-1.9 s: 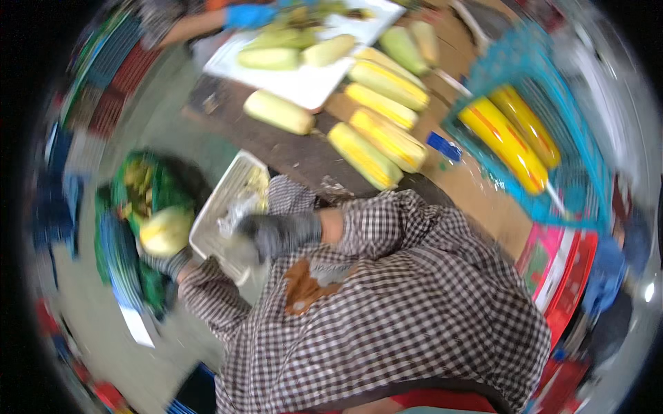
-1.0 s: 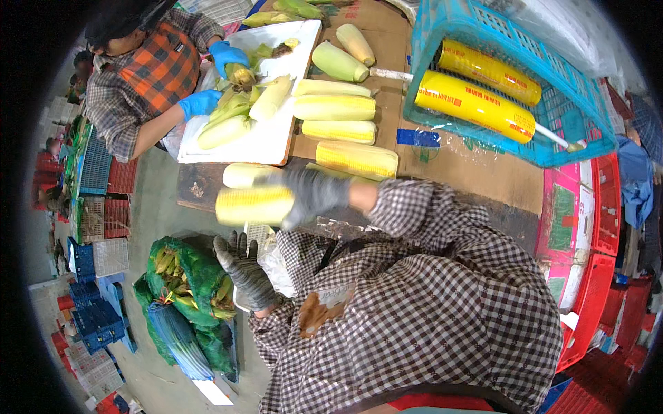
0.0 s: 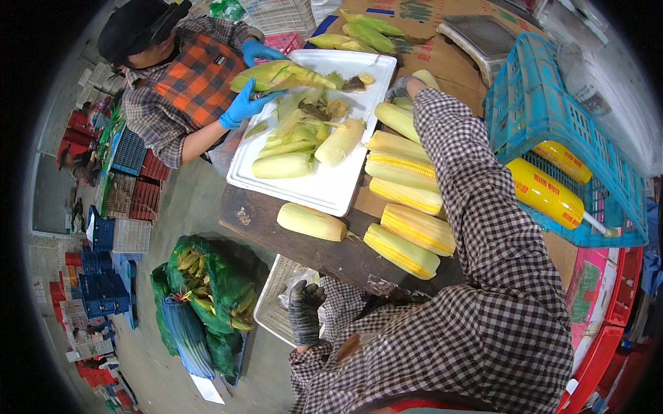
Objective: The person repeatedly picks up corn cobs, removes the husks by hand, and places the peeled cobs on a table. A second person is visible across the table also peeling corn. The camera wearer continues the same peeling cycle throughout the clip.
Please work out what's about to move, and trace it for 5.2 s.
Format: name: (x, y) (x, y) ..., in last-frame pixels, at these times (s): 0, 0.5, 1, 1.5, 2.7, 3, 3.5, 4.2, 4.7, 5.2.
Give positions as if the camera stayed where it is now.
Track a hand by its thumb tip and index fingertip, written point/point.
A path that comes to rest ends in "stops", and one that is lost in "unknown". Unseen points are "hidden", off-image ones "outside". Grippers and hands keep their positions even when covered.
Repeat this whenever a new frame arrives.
green corn cob: (402, 102) (402, 72) (308, 260) (275, 321) (339, 332) (343, 335) (342, 330) (278, 324) (283, 335) (251, 325)
left hand: (293, 289)/(302, 281) (313, 280)/(321, 274) (312, 294)/(290, 249) (253, 338)/(259, 315) (328, 366)/(306, 313) (327, 366)/(306, 307) (293, 346)/(317, 310) (234, 353)/(238, 323) (242, 354)/(247, 325) (229, 342)/(234, 323)
right hand: (390, 98)/(395, 92) (390, 70)/(412, 54) (346, 243)/(328, 238) (323, 255)/(320, 249) (322, 350)/(288, 321) (329, 345)/(306, 337) (328, 344)/(326, 338) (315, 337)/(317, 314) (310, 355)/(322, 341) (336, 342)/(325, 338)

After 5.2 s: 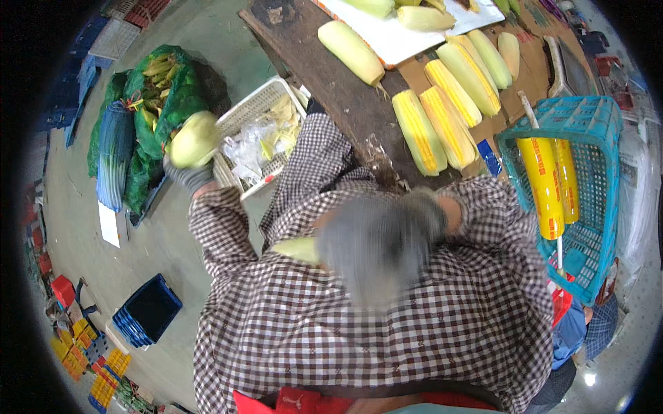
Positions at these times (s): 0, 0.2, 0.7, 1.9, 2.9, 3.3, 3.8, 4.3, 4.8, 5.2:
green corn cob: (195, 140) (181, 165) (246, 120) (448, 119) (463, 105) stops
pale yellow corn cob: (509, 55) (509, 55) (509, 55) (509, 55) (506, 47) (510, 41) (388, 58) (367, 135) (360, 171) (363, 183)
left hand: (163, 145)/(180, 126) (146, 166)/(159, 151) (229, 118)/(222, 106) (177, 133)/(182, 112) (215, 146)/(204, 130) (252, 131)/(247, 113) (334, 104)/(379, 120) (370, 149)/(359, 99) (358, 161)/(371, 118) (361, 173)/(376, 124)
right hand: (327, 174)/(318, 160) (269, 149)/(263, 134) (254, 142)/(252, 111) (451, 144)/(429, 119) (492, 34)/(505, 42) (509, 26)/(507, 35) (409, 96)/(419, 43) (390, 117)/(404, 54) (379, 129)/(390, 59) (376, 127)/(377, 110)

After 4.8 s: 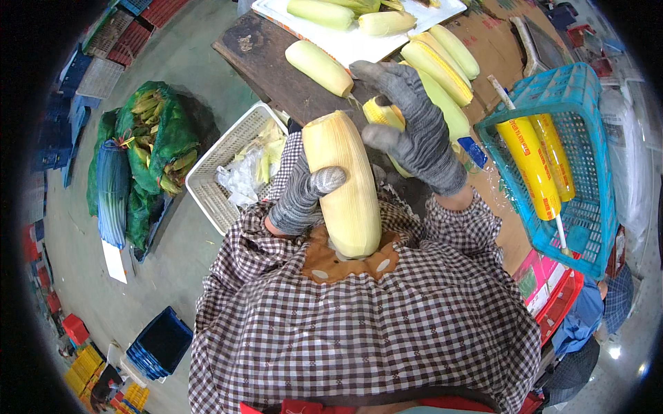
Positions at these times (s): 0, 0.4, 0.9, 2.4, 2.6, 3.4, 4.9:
pale yellow corn cob: (343, 184) (352, 195) (346, 190) (171, 192) (177, 228) (257, 204) (265, 208)
left hand: (338, 173)/(349, 133) (342, 185)/(355, 137) (295, 142)/(339, 131) (177, 181)/(171, 177) (146, 232)/(154, 211) (196, 186)/(237, 139) (213, 227)/(239, 169)
right hand: (355, 140)/(354, 73) (354, 140)/(351, 123) (359, 164)/(359, 156) (354, 223)/(346, 209) (286, 179)/(287, 162) (256, 182)/(243, 148) (297, 209)/(293, 189)

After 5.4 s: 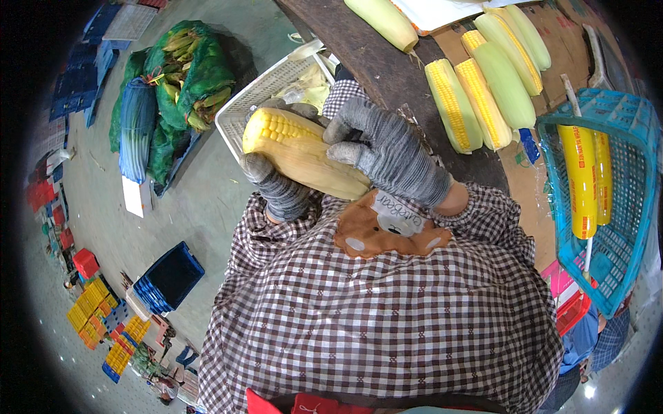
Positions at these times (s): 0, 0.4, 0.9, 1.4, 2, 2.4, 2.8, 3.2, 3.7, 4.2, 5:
pale yellow corn cob: (306, 152) (307, 147) (270, 141) (264, 126) (252, 148) (161, 155) (277, 117) (326, 73) (481, 53) (563, 33) (555, 44)
left hand: (238, 164)/(276, 103) (271, 124)/(287, 100) (211, 124)/(241, 98) (215, 125)/(224, 94) (192, 126)/(214, 103) (135, 129)/(141, 106) (199, 96)/(244, 65) (307, 72)/(288, 62) (199, 66)/(189, 56) (224, 117)/(224, 112) (291, 94)/(292, 88)
right hand: (329, 150)/(329, 133) (327, 136)/(329, 125) (358, 126)/(350, 91) (325, 142)/(312, 89) (311, 175)/(313, 172) (338, 206)/(334, 172) (321, 82)/(294, 84) (315, 119)/(335, 62) (461, 79)/(421, 52) (538, 30)/(555, 41) (438, 3)/outside

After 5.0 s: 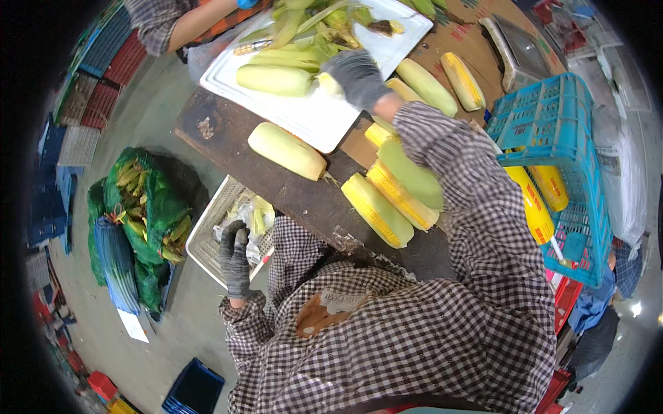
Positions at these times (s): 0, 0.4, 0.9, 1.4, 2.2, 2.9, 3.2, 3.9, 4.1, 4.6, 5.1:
short pale yellow corn cob: (334, 81) (302, 198) (277, 293) (298, 304) (235, 278) (185, 288) (192, 283) (181, 284) (207, 265) (272, 258) (418, 96)
left hand: (240, 233)/(239, 224) (290, 231)/(299, 171) (264, 289)/(286, 219) (277, 281)/(302, 231) (200, 240)/(220, 215) (166, 298)/(167, 245) (180, 274)/(176, 235) (156, 303)/(161, 245) (180, 267)/(186, 225) (206, 232)/(214, 222) (178, 248)/(176, 243)
right hand: (338, 86)/(325, 70) (328, 219)/(346, 154) (304, 271)/(291, 204) (302, 262)/(296, 246) (314, 292)/(313, 289) (231, 270)/(220, 232) (225, 249)/(221, 234) (234, 257)/(217, 224) (237, 282)/(212, 220) (290, 270)/(277, 233) (410, 115)/(436, 76)

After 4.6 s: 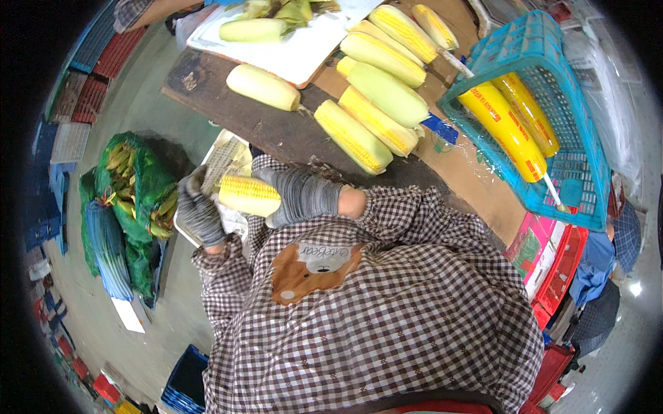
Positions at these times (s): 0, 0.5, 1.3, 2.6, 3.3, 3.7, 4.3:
short pale yellow corn cob: (249, 195) (382, 31) (395, 38) stops
cream corn cob with silk tuft: (263, 87) (263, 87) (265, 100) (267, 205) (277, 209) (275, 220) (276, 220)
left hand: (187, 183)/(196, 176) (163, 216)/(161, 214) (223, 174)/(230, 164) (251, 234)/(250, 148) (257, 226)/(250, 160) (231, 201)/(267, 163) (243, 211)/(270, 168)
right hand: (271, 216)/(257, 178) (381, 59)/(402, 24) (270, 117)/(290, 108) (272, 207)/(270, 126) (286, 207)/(264, 141) (267, 181)/(251, 155) (271, 195)/(256, 166)

